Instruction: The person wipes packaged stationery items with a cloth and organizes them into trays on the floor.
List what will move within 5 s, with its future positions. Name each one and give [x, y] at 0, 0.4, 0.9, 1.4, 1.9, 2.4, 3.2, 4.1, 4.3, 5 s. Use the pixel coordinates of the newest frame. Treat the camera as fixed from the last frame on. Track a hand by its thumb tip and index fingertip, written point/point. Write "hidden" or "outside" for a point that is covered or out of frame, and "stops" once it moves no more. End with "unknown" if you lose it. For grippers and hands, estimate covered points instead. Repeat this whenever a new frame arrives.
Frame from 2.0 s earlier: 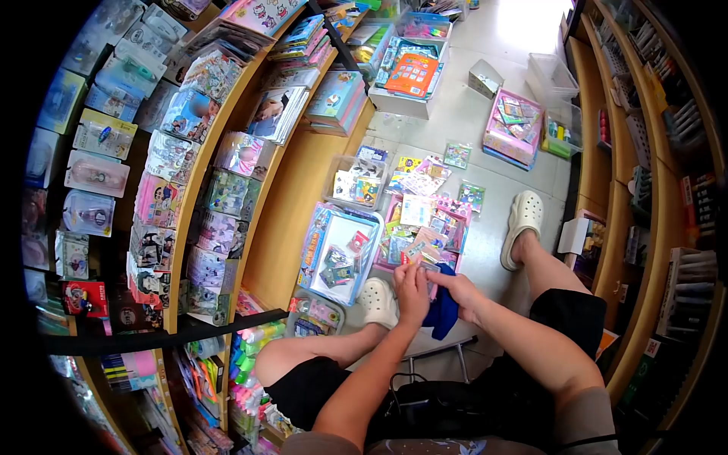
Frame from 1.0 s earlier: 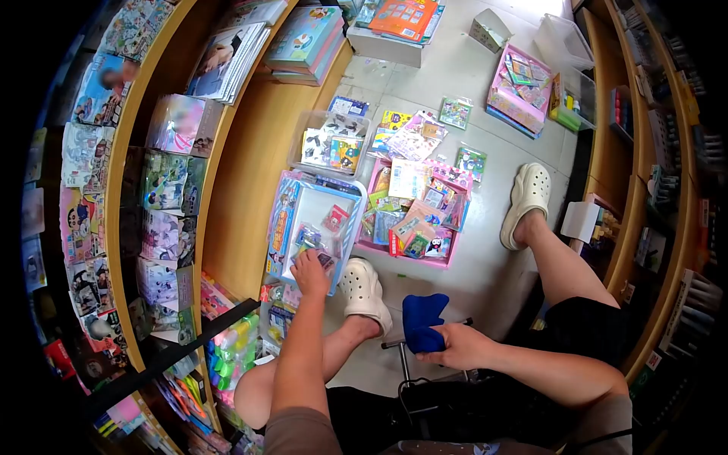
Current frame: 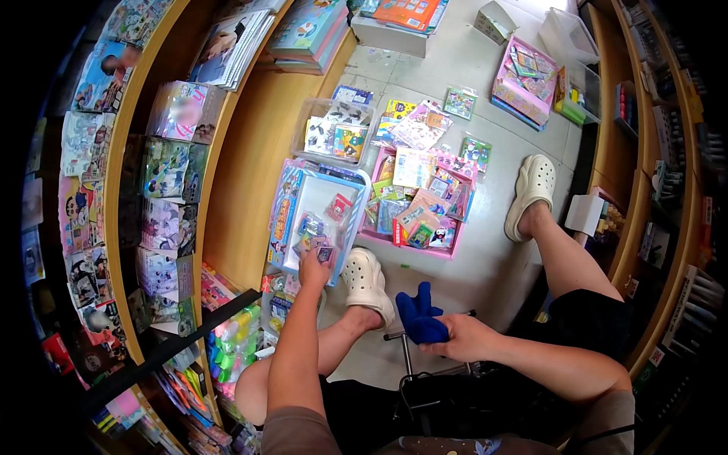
small pink-purple packet: [324, 253] [328, 252] [302, 218] [332, 240] [328, 258] [328, 258] [328, 258] hidden hidden hidden
left hand: [325, 263]/[317, 252] [328, 260]/[321, 250] [308, 226]/[302, 219] [328, 226]/[328, 222] [312, 253]/[304, 244] [309, 255]/[303, 245] [313, 256]/[310, 247] [301, 254]/[301, 247] [309, 233]/[310, 224] [311, 237]/[304, 228]

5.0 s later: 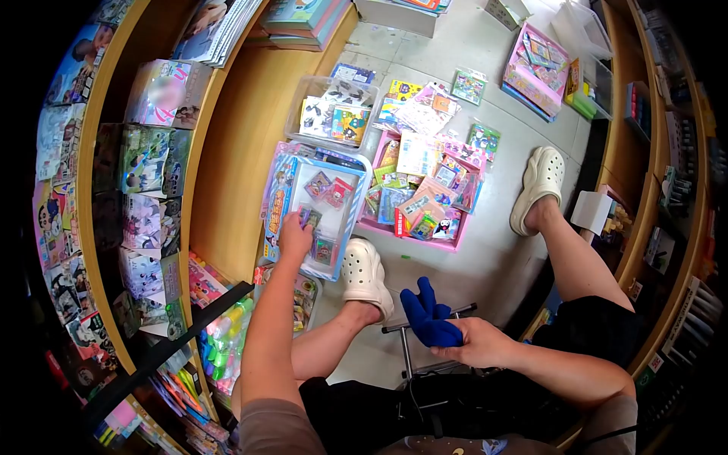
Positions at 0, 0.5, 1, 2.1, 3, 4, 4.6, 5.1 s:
small green-purple packet: [308, 217] [298, 213] [303, 236] hidden [313, 233] [310, 243] [310, 245] hidden
left hand: [307, 227]/[298, 217] [298, 222]/[286, 206] [302, 257]/[299, 227] [308, 240]/[309, 223] [301, 228]/[300, 224] [322, 253]/[296, 228] [314, 256]/[296, 236] [330, 251]/[322, 224]

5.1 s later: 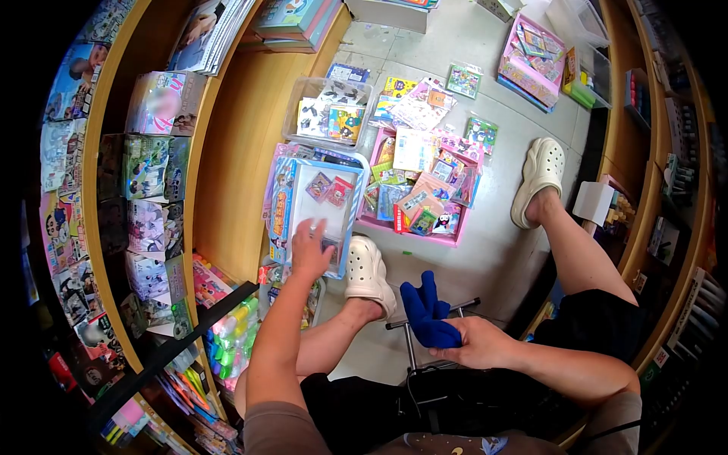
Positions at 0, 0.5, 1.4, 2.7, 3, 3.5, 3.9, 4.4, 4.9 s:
blue cloth: [429, 314] [430, 315] [449, 300] [469, 317] [472, 332] [457, 336] [437, 334] [439, 327] [445, 327]
small green picture packet: [423, 221] [423, 221] [435, 215] [460, 317] [450, 317] [289, 260] [285, 244] stops
left hand: [330, 249]/[322, 223] [316, 241]/[307, 221] [435, 229]/[421, 210] [446, 297]/[425, 275] [414, 283]/[407, 281] [293, 261]/[287, 251] [291, 251]/[287, 248] [284, 254]/[285, 250] [292, 258]/[288, 251]
right hand: [436, 355]/[435, 344] [436, 354]/[437, 343] [443, 336]/[447, 324] [469, 300]/[452, 297] [443, 332]/[437, 329] [438, 351]/[436, 344] [429, 352]/[426, 347] [429, 345]/[427, 341] [435, 351]/[432, 346]

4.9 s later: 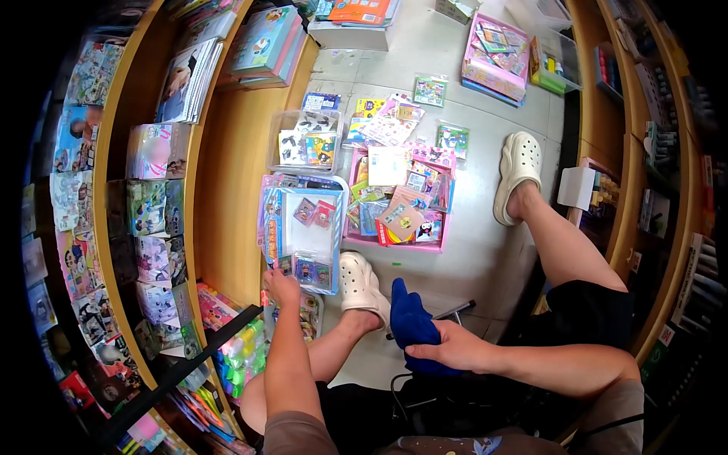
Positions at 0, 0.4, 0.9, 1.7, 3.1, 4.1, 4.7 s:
blue cloth: [416, 328] [416, 327] [426, 300] [440, 273] [436, 360] [438, 331] [445, 295]
peach card with colorful charm: [402, 220] [402, 220] [404, 212] [396, 251] [332, 260] [312, 216] [312, 216]
peach striped card with charm: [412, 200] [412, 200] [412, 200] [412, 200] [412, 200] [407, 202] [403, 244]
left hand: [287, 279]/[283, 272] [318, 254]/[308, 244] [417, 228]/[400, 204] [393, 265]/[432, 250] [330, 261]/[327, 255] [420, 218]/[389, 195] [404, 253]/[405, 232]
right hand: [408, 350]/[407, 346] [409, 353]/[413, 349] [418, 331]/[422, 327] [415, 319]/[417, 283] [398, 370]/[399, 360] [410, 329]/[422, 335] [435, 270]/[434, 277]

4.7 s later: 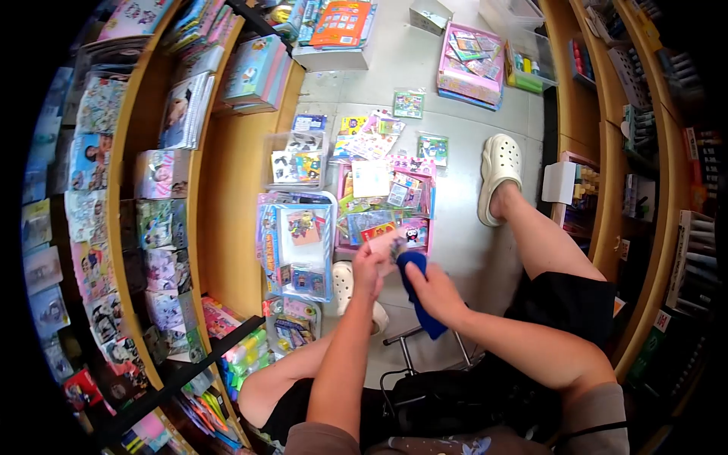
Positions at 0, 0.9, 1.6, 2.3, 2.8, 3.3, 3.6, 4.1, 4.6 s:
blue cloth: [421, 292] [437, 261] [416, 264] [432, 267] [442, 279] [424, 304] [420, 321] [426, 323] [426, 320]
peach striped card with charm: [386, 249] [412, 266] [397, 252] [384, 272] [377, 284] [302, 230] stops
left hand: [385, 256]/[385, 238] [394, 260]/[402, 251] [380, 228]/[411, 211] [383, 252]/[422, 234] [355, 264]/[373, 252] [271, 226]/[300, 226] [314, 219]/[316, 228] [362, 193]/[345, 196] [363, 193]/[347, 192]
right hand: [408, 269]/[412, 276] [432, 232]/[440, 240] [409, 253]/[410, 244] [405, 282]/[412, 264] [423, 267]/[436, 261] [402, 298]/[414, 291] [396, 315]/[410, 309] [405, 323]/[416, 315] [406, 324]/[417, 317]

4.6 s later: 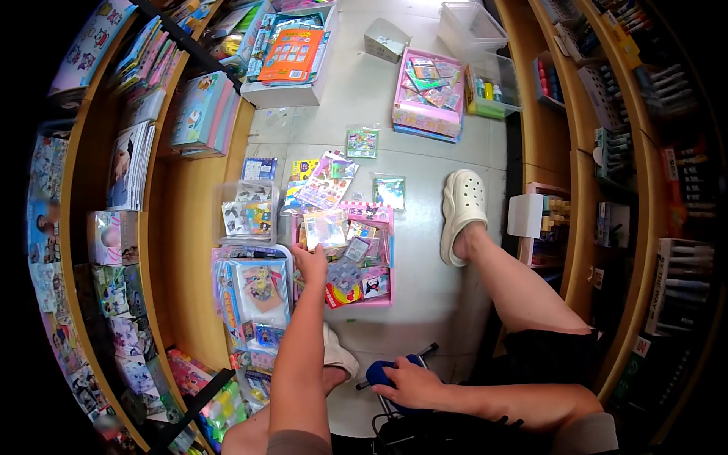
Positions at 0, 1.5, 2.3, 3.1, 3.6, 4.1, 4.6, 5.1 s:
blue cloth: [395, 381] [389, 378] [366, 354] [395, 407] [398, 394] [398, 379] [397, 338] [398, 344]
small lilac packet: [356, 249] [349, 242] hidden [329, 327] [260, 284] stops
small clear gray packet: [344, 275] [344, 275] [344, 275] [344, 275] [344, 275] [339, 276] [351, 306] [370, 348]
left hand: [318, 245]/[301, 245] [366, 252]/[346, 235] [334, 336]/[359, 319] [307, 327]/[321, 325] [339, 289]/[319, 280] [349, 289]/[337, 280] [349, 338]/[385, 316] [370, 340]/[357, 325]
right hand: [375, 389]/[386, 377] [374, 391]/[385, 380] [359, 357]/[370, 338] [354, 402]/[361, 400] [362, 396]/[382, 386] [368, 376]/[386, 371] [373, 351]/[386, 330] [395, 307]/[376, 319]

